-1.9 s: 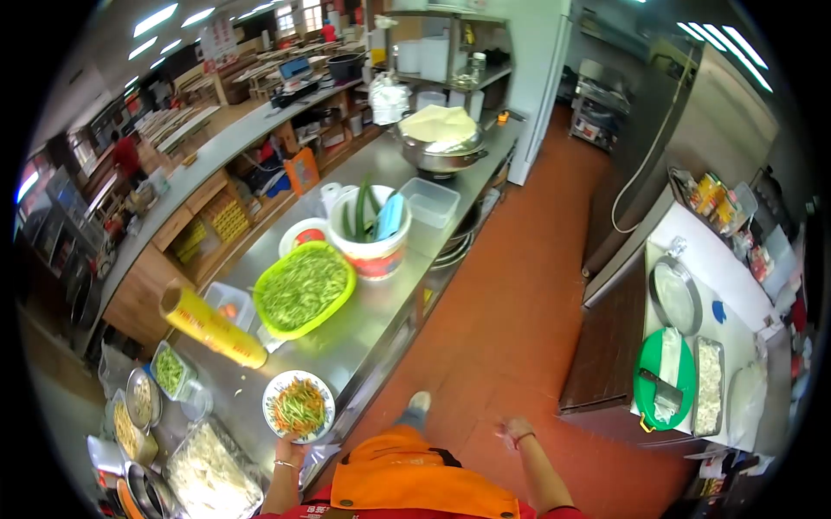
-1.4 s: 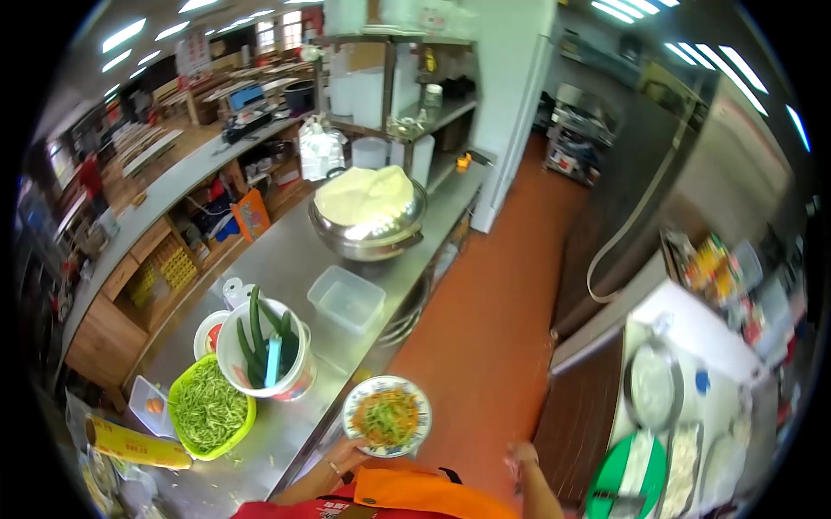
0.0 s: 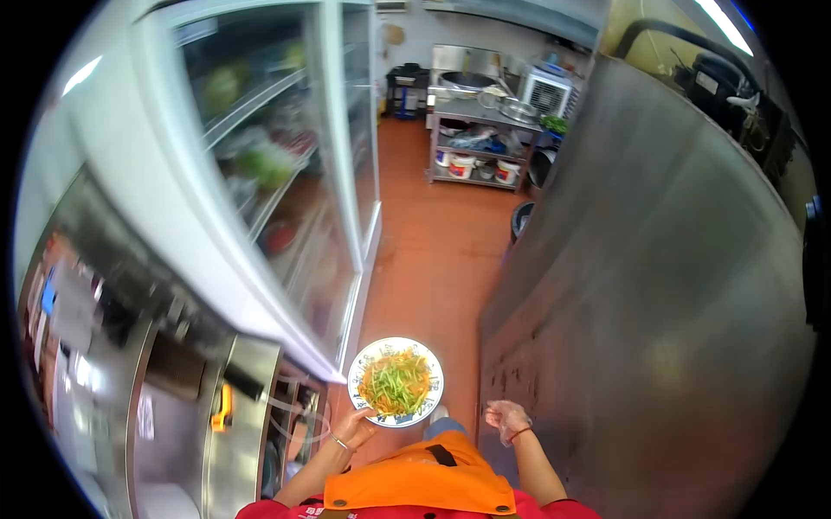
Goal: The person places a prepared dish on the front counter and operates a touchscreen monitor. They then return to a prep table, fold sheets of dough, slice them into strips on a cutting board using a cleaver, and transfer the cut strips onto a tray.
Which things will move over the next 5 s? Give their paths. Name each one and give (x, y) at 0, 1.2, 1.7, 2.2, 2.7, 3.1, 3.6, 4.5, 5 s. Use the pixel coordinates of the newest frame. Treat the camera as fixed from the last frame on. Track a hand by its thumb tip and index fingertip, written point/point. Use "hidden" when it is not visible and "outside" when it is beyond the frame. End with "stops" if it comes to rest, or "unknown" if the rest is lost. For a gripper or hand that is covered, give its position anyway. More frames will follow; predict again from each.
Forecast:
blue-and-white bowl of noodles with shredded cucumber: (395, 381) (420, 114) (396, 93) (345, 92) (291, 104) (268, 109) (238, 149) (147, 240) (102, 338)
left hand: (374, 411)/(379, 392) (425, 90)/(425, 92) (398, 72)/(397, 75) (346, 74)/(343, 77) (295, 82)/(290, 86) (273, 85)/(270, 89) (241, 120)/(238, 126) (139, 210)/(137, 218) (88, 309)/(88, 317)
right hand: (493, 403)/(498, 406) (496, 149)/(498, 153) (429, 99)/(429, 101) (385, 88)/(386, 89) (335, 90)/(335, 92) (265, 109)/(265, 110) (238, 133)/(238, 135) (132, 235)/(133, 239) (91, 316)/(92, 317)

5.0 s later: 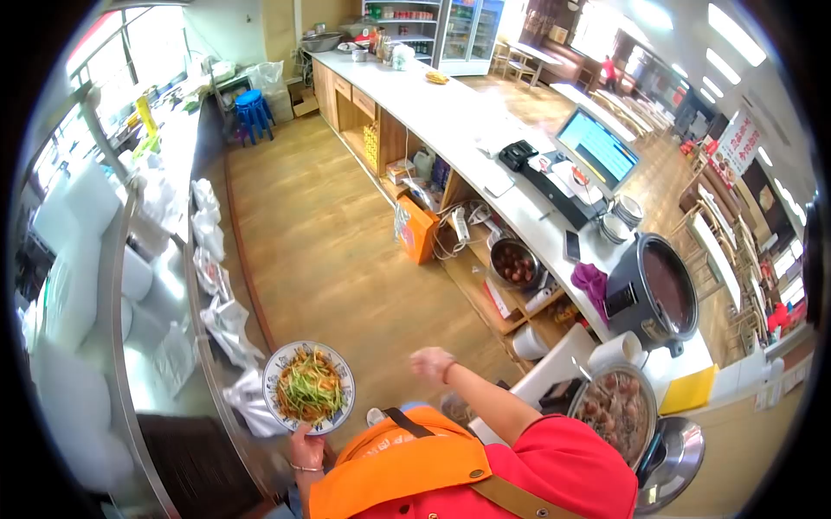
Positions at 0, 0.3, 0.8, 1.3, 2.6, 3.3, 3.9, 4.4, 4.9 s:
blue-and-white bowl of noodles with shredded cucumber: (309, 388) (314, 239) (360, 128) (410, 91) (433, 86) stops
left hand: (309, 426)/(303, 409) (311, 233)/(308, 226) (359, 106)/(359, 107) (403, 73)/(406, 73) (441, 102)/(442, 107) (578, 113)/(587, 120) (612, 127)/(618, 118) (608, 129)/(616, 118) (593, 121)/(599, 110)
right hand: (415, 354)/(412, 357) (451, 286)/(455, 288) (421, 130)/(421, 133) (430, 91)/(429, 93) (457, 169)/(455, 168) (492, 212)/(492, 212) (543, 227)/(542, 230) (543, 242)/(542, 243) (543, 223)/(542, 224)

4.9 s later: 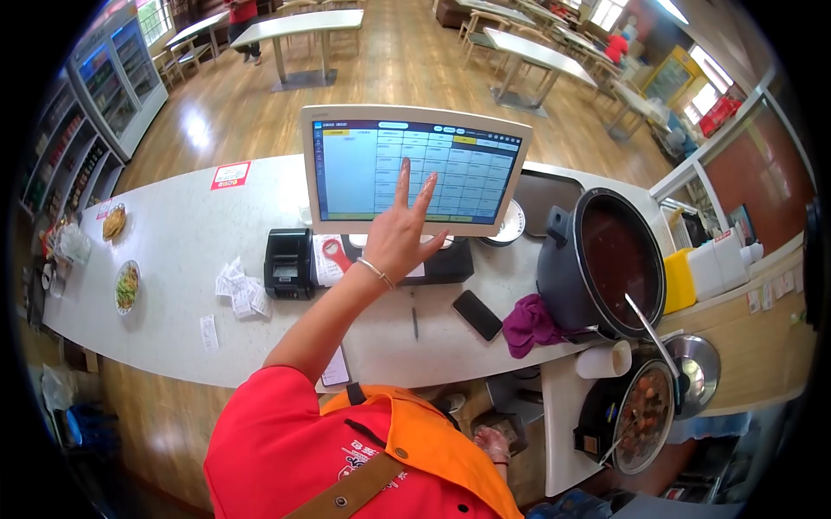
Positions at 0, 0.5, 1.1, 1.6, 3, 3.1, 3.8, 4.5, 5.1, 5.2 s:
left hand: (441, 232)/(432, 172) (439, 227)/(430, 169) (445, 233)/(437, 178) (448, 263)/(448, 212) (413, 287)/(413, 239) (425, 301)/(428, 255) (534, 363)/(558, 323) (504, 452)/(510, 427) (381, 505)/(366, 485) (353, 495)/(341, 474)
right hand: (485, 430)/(485, 430) (514, 428)/(513, 428) (504, 432)/(502, 430) (500, 426)/(503, 427) (497, 430)/(496, 430) (500, 433)/(498, 432) (523, 446)/(521, 447) (532, 463)/(531, 463) (494, 456)/(499, 455) (476, 461)/(481, 462)

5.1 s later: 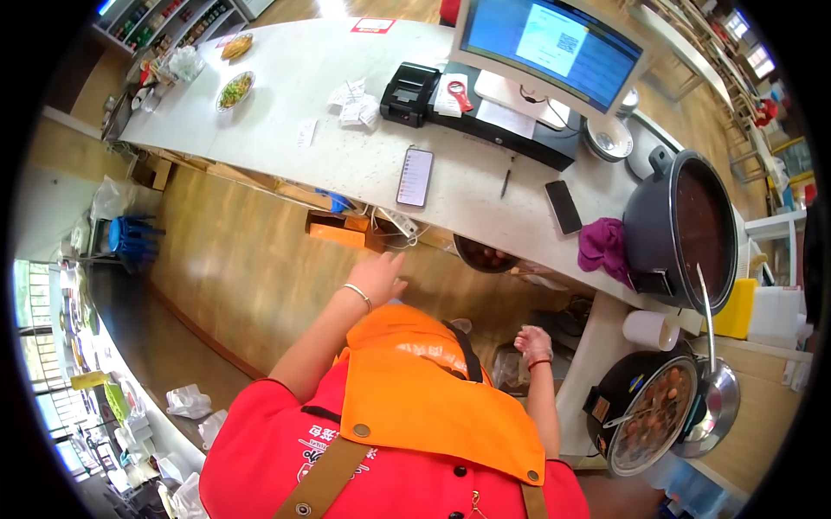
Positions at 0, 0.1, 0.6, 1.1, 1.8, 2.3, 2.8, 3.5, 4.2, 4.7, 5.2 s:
left hand: (401, 285)/(399, 256) (377, 269)/(377, 244) (274, 277)/(269, 275) (318, 232)/(309, 226) (316, 240)/(314, 236) (337, 231)/(335, 227) (353, 263)/(353, 257) (361, 304)/(359, 294) (381, 212)/(379, 212) (378, 184)/(373, 186) (356, 224)/(352, 218)
right hand: (524, 328)/(529, 329) (504, 325)/(508, 327) (460, 332)/(460, 334) (456, 292)/(456, 294) (454, 332)/(453, 336) (433, 345)/(431, 346) (446, 393)/(444, 395) (437, 448)/(439, 447) (482, 363)/(486, 367) (514, 288)/(512, 294) (525, 291)/(533, 290)

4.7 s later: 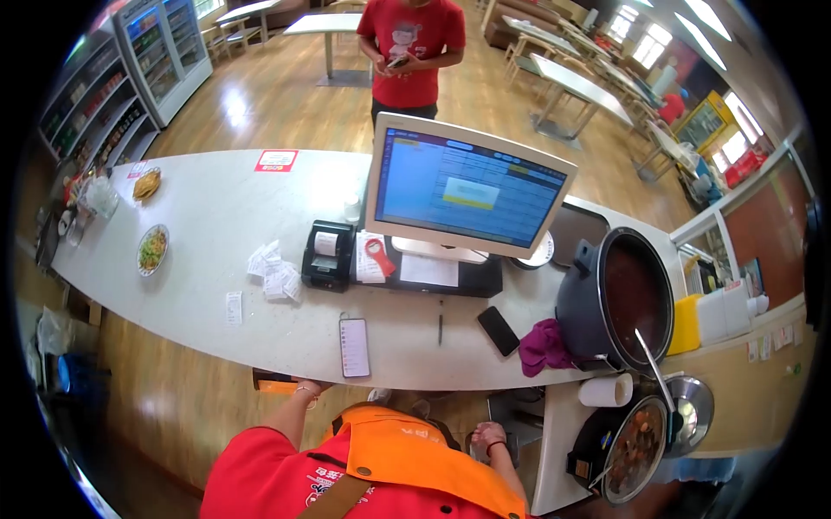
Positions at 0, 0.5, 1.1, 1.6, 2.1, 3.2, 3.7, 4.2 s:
left hand: (327, 382)/(321, 379) (316, 416)/(309, 408) (323, 435)/(316, 430) (325, 425)/(319, 419) (319, 423)/(313, 416) (371, 396)/(371, 396) (416, 464)/(415, 464) (442, 459)/(445, 453)
right hand: (474, 426)/(474, 431) (485, 430)/(492, 425) (485, 424)/(492, 418) (490, 428)/(492, 425) (487, 431)/(489, 429) (478, 499)/(481, 499) outside outside

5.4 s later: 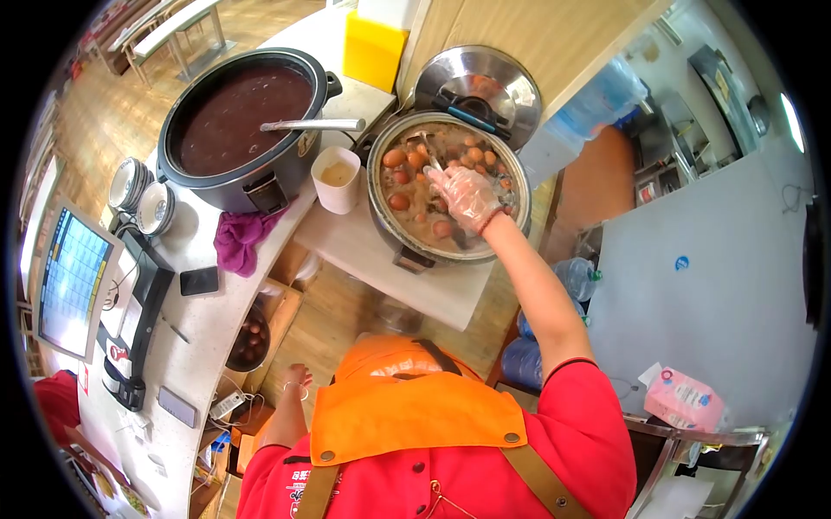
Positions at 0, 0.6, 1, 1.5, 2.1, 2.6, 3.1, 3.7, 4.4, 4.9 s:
small steel ladle: (431, 154) (461, 198) (506, 240) (468, 210) (461, 206) (449, 237) (449, 237) (449, 237) hidden hidden
left hand: (304, 366)/(305, 364) (321, 352)/(317, 347) (325, 352)/(322, 347) (330, 343)/(328, 337) (334, 329)/(335, 327) (401, 322)/(402, 319) (540, 351)/(534, 347) (614, 260)/(607, 251) (644, 179)/(640, 180) (656, 155)/(652, 156)
right hand: (441, 187)/(433, 172) (488, 233)/(476, 218) (540, 279)/(531, 261) (511, 263)/(499, 242) (484, 255)/(480, 233) (556, 327)/(554, 320) (549, 432)/(546, 428) (605, 262)/(601, 261) (636, 165)/(635, 166) (643, 145)/(640, 145)

